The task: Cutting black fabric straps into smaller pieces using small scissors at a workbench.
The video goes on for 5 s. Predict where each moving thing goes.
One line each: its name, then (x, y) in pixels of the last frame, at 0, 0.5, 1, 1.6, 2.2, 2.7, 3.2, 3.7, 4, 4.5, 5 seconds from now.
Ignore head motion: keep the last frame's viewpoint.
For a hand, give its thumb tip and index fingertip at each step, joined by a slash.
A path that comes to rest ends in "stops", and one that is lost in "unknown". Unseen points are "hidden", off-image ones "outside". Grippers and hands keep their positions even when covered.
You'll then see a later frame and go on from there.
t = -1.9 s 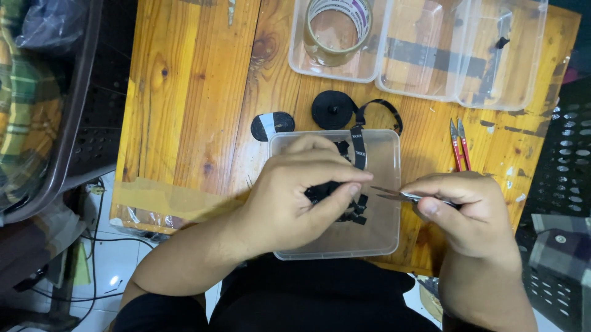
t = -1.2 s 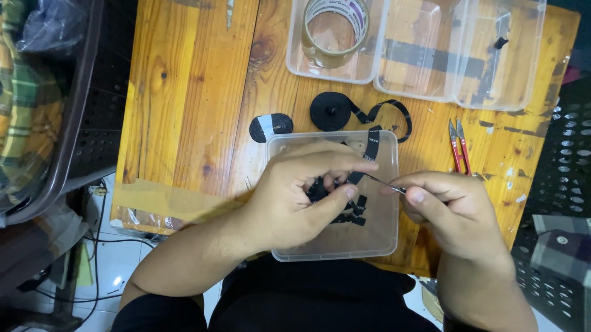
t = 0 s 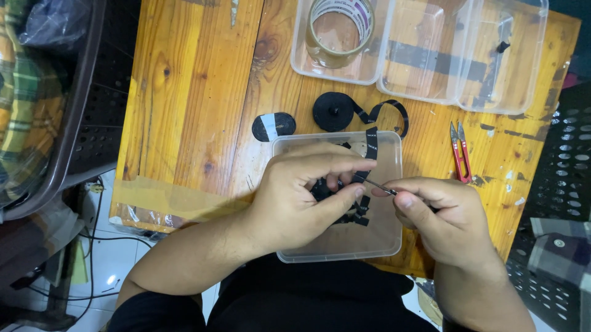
small black-handled metal snips: (392, 192) (391, 192) (390, 195) (389, 193) (389, 195) (405, 202) (426, 186) (425, 177) (415, 176) (406, 185) (426, 191)
black printed fabric strap: (371, 146) (370, 145) (373, 146) (368, 146) (375, 147) (373, 146) (374, 147) (396, 151) (408, 152) (398, 153) (379, 153)
left hand: (365, 186)/(374, 165) (364, 186)/(374, 165) (369, 192)/(378, 171) (365, 188)/(375, 163) (369, 193)/(381, 167) (347, 185)/(377, 170) (368, 201)/(378, 175) (388, 223)/(398, 215) (388, 217)/(396, 210) (385, 206)/(394, 198) (372, 192)/(391, 178)
right hand: (400, 198)/(384, 192) (399, 197)/(386, 194) (394, 199)/(381, 192) (396, 197)/(380, 193) (392, 199)/(378, 192) (416, 204)/(398, 198) (443, 194)/(414, 186) (440, 185)/(410, 177) (427, 186)/(400, 173) (416, 195)/(393, 181) (438, 197)/(423, 188)

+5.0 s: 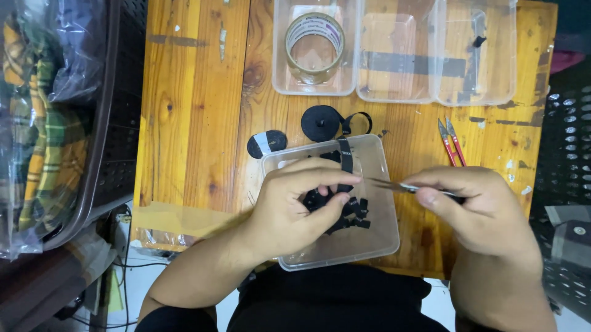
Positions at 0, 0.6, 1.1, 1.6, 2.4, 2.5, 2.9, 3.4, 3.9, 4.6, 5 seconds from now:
small black-handled metal snips: (409, 188) (388, 196) (388, 196) (388, 196) (378, 200) (374, 202) (402, 199) (408, 196) (401, 194) (387, 190) (386, 190)
left hand: (346, 193)/(359, 178) (349, 199)/(357, 179) (350, 199)/(358, 179) (350, 200)/(357, 180) (356, 210)/(364, 184) (359, 211)/(367, 183) (338, 202)/(359, 176) (343, 193)/(352, 186) (336, 185)/(345, 173) (340, 195)/(346, 174) (341, 195)/(347, 174)
right hand: (419, 192)/(407, 186) (392, 200)/(380, 195) (390, 200)/(380, 195) (391, 201)/(380, 196) (380, 205)/(372, 200) (377, 207)/(368, 201) (408, 201)/(396, 200) (415, 199)/(400, 195) (406, 196)/(392, 193) (394, 192)/(380, 192) (389, 193)/(379, 192)

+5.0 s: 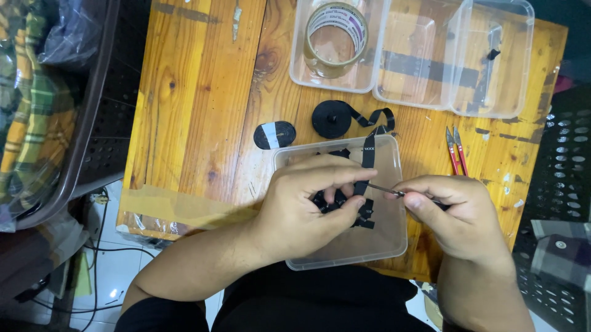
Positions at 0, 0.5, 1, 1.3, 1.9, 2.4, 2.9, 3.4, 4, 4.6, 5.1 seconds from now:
small black-handled metal snips: (401, 194) (399, 195) (398, 195) (397, 196) (393, 199) (417, 201) (423, 198) (416, 197) (408, 193) (402, 195) (401, 195)
left hand: (363, 195)/(376, 175) (364, 194)/(377, 177) (367, 194)/(374, 177) (367, 194)/(374, 177) (370, 200)/(379, 182) (352, 200)/(378, 182) (365, 190)/(374, 187) (361, 188)/(374, 173) (363, 192)/(375, 167) (364, 196)/(378, 168) (364, 193)/(380, 178)
right hand: (406, 197)/(393, 195) (404, 201)/(391, 196) (402, 199)/(389, 197) (401, 200)/(390, 196) (397, 205)/(388, 197) (422, 204)/(412, 197) (432, 202)/(419, 192) (422, 202)/(409, 194) (417, 197)/(398, 195) (405, 199)/(393, 197) (405, 199)/(393, 197)

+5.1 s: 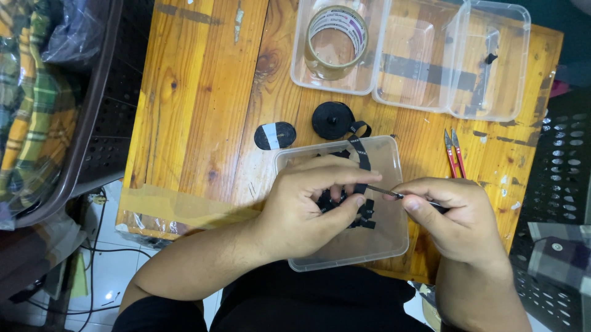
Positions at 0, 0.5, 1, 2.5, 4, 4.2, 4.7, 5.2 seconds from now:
small black-handled metal snips: (400, 196) (400, 196) (398, 198) (392, 197) (424, 197) (424, 195) (419, 193) (417, 193)
black printed fabric strap: (363, 156) (362, 155) (361, 155) (365, 155) (367, 152) (366, 154) (372, 150) (375, 150)
left hand: (364, 193)/(380, 178) (363, 198)/(377, 176) (363, 200)/(378, 178) (367, 197)/(380, 179) (374, 207)/(379, 174) (364, 187)/(377, 180) (361, 191)/(374, 173) (357, 183)/(372, 167)
right hand: (404, 199)/(392, 197) (402, 202)/(391, 196) (401, 199)/(392, 196) (396, 203)/(384, 197) (432, 201)/(418, 192) (430, 199)/(418, 190) (429, 196)/(415, 191) (426, 196)/(409, 191)

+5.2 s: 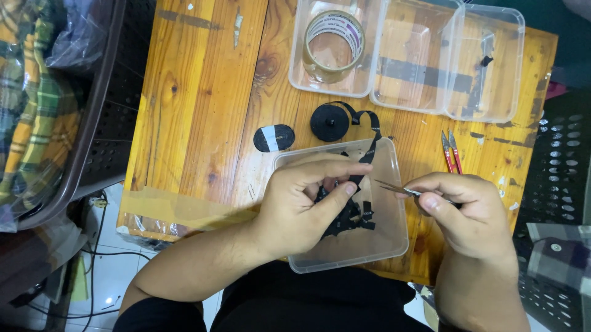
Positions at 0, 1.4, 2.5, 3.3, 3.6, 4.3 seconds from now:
small black-handled metal snips: (414, 194) (397, 196) stops
left hand: (354, 184)/(368, 168) (353, 196)/(371, 169) (358, 199)/(374, 173) (356, 197)/(373, 166) stops
right hand: (423, 196)/(406, 192) (400, 201)/(391, 194) (391, 202)/(381, 196) (392, 199)/(380, 195) (397, 198)/(383, 196) (397, 199)/(384, 197)

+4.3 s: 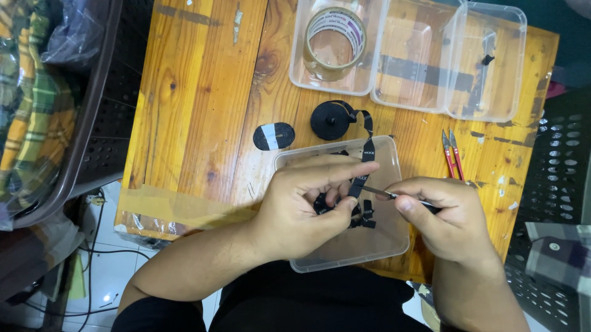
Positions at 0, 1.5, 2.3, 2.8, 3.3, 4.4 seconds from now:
small black-handled metal snips: (393, 196) (390, 196) (421, 193) (411, 194) (404, 195) (394, 197)
left hand: (354, 197)/(374, 166) (357, 200)/(378, 164) (361, 191)/(372, 181) (354, 192)/(370, 174) (355, 189)/(368, 168) (359, 196)/(375, 168)
right hand: (397, 199)/(385, 196) (394, 200)/(382, 196) (432, 198)/(411, 191) (425, 196)/(398, 197) (412, 196)/(393, 194) (398, 201)/(382, 196)

